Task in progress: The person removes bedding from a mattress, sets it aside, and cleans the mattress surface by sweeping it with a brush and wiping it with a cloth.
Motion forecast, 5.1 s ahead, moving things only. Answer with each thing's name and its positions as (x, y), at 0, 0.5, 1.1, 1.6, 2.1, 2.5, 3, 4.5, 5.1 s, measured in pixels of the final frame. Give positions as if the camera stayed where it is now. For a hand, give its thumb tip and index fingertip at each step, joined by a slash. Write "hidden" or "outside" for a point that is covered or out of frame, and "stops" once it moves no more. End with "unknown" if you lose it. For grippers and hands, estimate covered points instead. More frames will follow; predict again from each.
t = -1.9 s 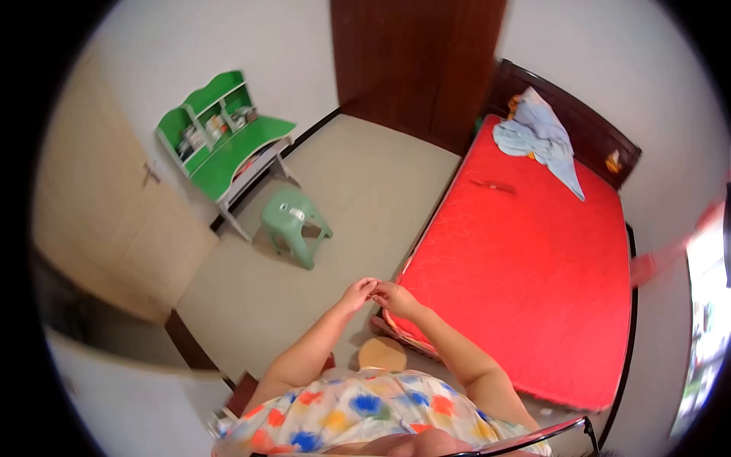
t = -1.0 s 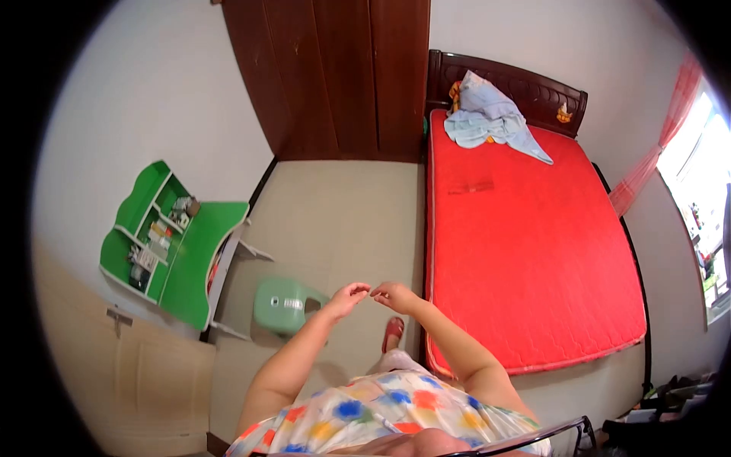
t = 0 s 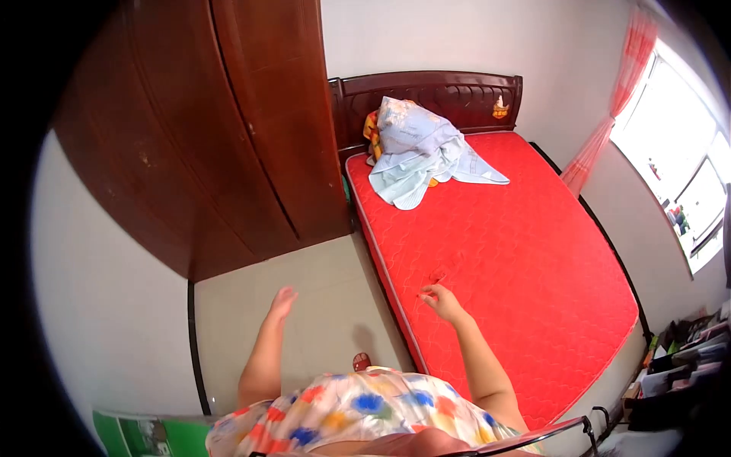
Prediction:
bundle of bedding with light blue quilt: (416, 149) (416, 149) (416, 149) (417, 143) (415, 160) (417, 170) (425, 192) (428, 184) (425, 195)
left hand: (296, 294)/(292, 289) (381, 188)/(376, 181) (399, 112)/(387, 101) (400, 124)/(394, 113) (399, 134)/(394, 130) (399, 150)/(398, 152) (390, 186)/(390, 189) (414, 148)/(409, 153) (408, 172)/(404, 163)
right hand: (423, 298)/(424, 290) (438, 236)/(443, 232) (443, 149)/(449, 152) (438, 138)/(451, 141) (427, 142)/(438, 146) (427, 158)/(432, 163) (446, 179)/(454, 189) (419, 177)/(437, 179) (438, 189)/(455, 206)

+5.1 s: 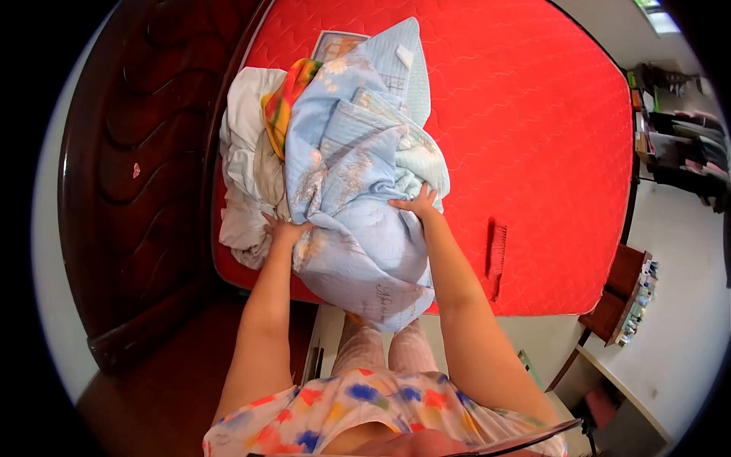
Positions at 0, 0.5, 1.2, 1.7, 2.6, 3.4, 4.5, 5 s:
bundle of bedding with light blue quilt: (343, 183) (338, 185) (339, 220) (352, 237) (325, 292) (295, 325) (331, 335) (304, 314)
left hand: (312, 225)/(278, 210) (306, 223)/(291, 213) (294, 263)/(289, 241) (300, 210)/(313, 193) (347, 265)/(372, 273) (330, 330)/(319, 334) (353, 328)/(389, 328) (365, 300)/(378, 305)
right hand: (391, 203)/(429, 183) (390, 226)/(401, 202) (392, 258)/(400, 240) (344, 303)/(367, 297) (279, 319)/(289, 338) (284, 330)/(277, 351) (311, 344)/(294, 366) (312, 291)/(309, 316)

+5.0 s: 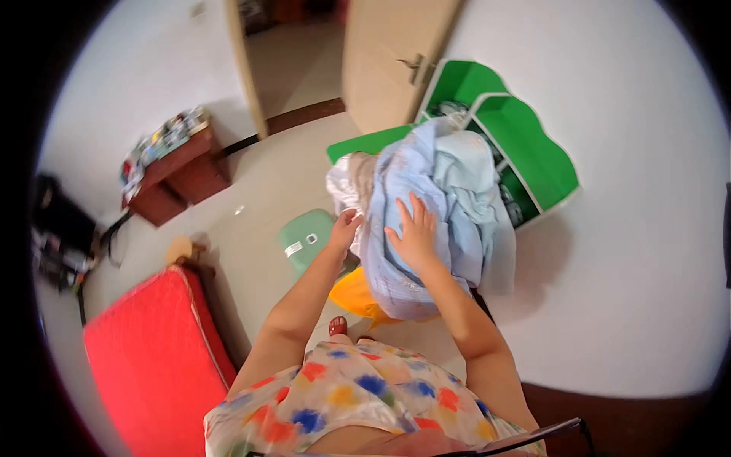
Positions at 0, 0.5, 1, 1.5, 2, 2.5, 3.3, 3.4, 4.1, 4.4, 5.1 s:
bundle of bedding with light blue quilt: (417, 217) (395, 250) stops
red hand brush: outside outside outside outside (222, 456) outside outside outside outside outside outside
left hand: (361, 215)/(356, 211) (241, 379)/(245, 376) outside outside outside outside outside outside outside stops
right hand: (393, 228)/(402, 203) (260, 340)/(269, 339) outside outside outside outside outside outside outside outside outside

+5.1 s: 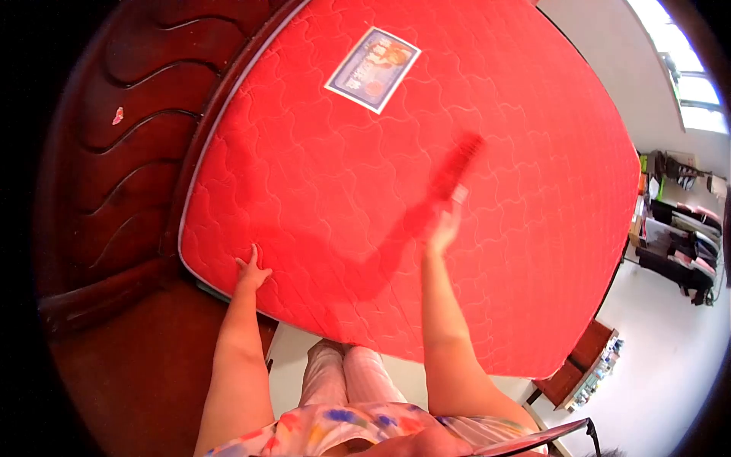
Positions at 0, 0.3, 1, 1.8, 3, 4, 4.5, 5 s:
red hand brush: (458, 177) (331, 190) (495, 319) (283, 330) (411, 367) (360, 334) (288, 332) (387, 258)
left hand: (271, 271)/(250, 243) (271, 274)/(253, 247) (318, 314)/(304, 290) (260, 326)/(249, 320) (300, 328)/(288, 318) (280, 335)/(271, 326) (267, 341)/(259, 333) (292, 317)/(283, 310)
right hand: (446, 211)/(456, 200) (348, 229)/(347, 216) (479, 331)/(486, 326) (309, 340)/(303, 331) (407, 383)/(407, 382) (363, 350)/(371, 350) (320, 340)/(328, 332) (392, 284)/(393, 286)

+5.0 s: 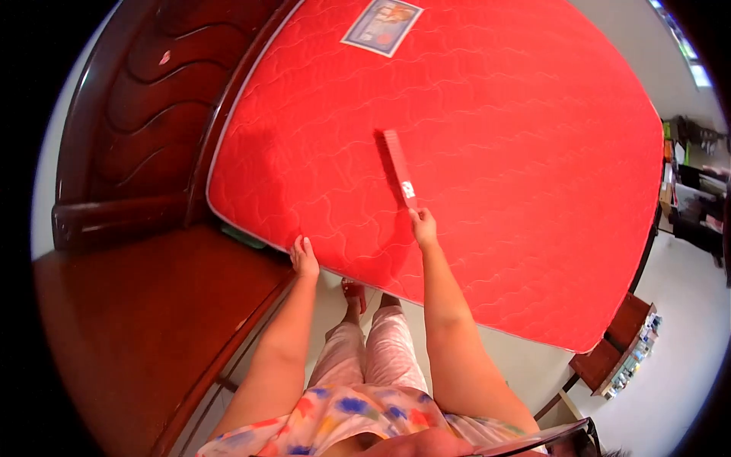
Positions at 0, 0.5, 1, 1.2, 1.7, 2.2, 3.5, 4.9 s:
red hand brush: (402, 174) (548, 215) (419, 81) (398, 75) (543, 162) (575, 183) (571, 245) (517, 311)
left hand: (307, 238)/(300, 236) (400, 186)/(385, 166) (407, 191)/(392, 162) (409, 188)/(393, 161) (412, 188)/(392, 161) (441, 167)/(433, 141) (468, 184)/(468, 153) (424, 250)/(434, 224)
right hand: (410, 208)/(412, 212) (531, 230)/(527, 235) (429, 116)/(428, 117) (412, 99)/(412, 102) (530, 181)/(527, 184) (561, 202)/(557, 202) (550, 251)/(547, 251) (492, 328)/(487, 328)

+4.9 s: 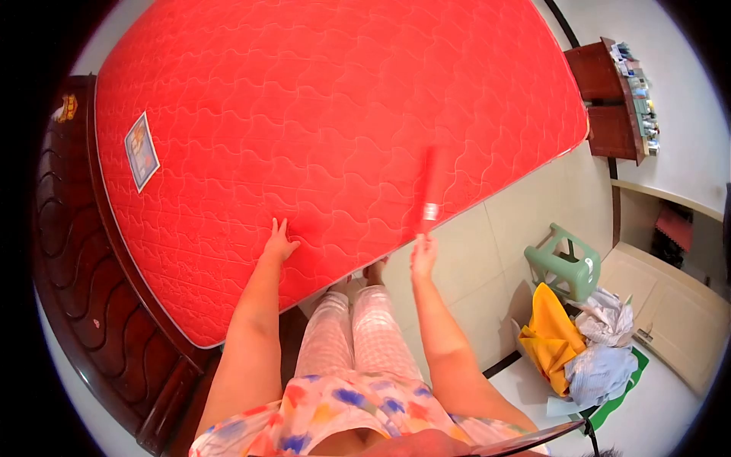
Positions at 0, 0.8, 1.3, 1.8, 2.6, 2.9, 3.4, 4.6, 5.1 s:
red hand brush: (432, 194) (516, 212) (469, 186) (543, 181) (389, 63) (498, 87) (396, 64) (532, 100) (539, 133)
left hand: (296, 244)/(285, 219) (370, 249)/(350, 228) (400, 219)/(384, 192) (401, 179)/(388, 149) (388, 161)/(372, 135) (392, 162)/(372, 134) (387, 156)/(370, 135) (456, 153)/(436, 128) (452, 155)/(437, 125)
right hand: (422, 235)/(420, 238) (504, 240)/(501, 244) (484, 216)/(485, 217) (528, 202)/(525, 207) (411, 92)/(413, 95) (490, 111)/(489, 116) (424, 91)/(424, 93) (533, 125)/(530, 130) (537, 157)/(536, 160)

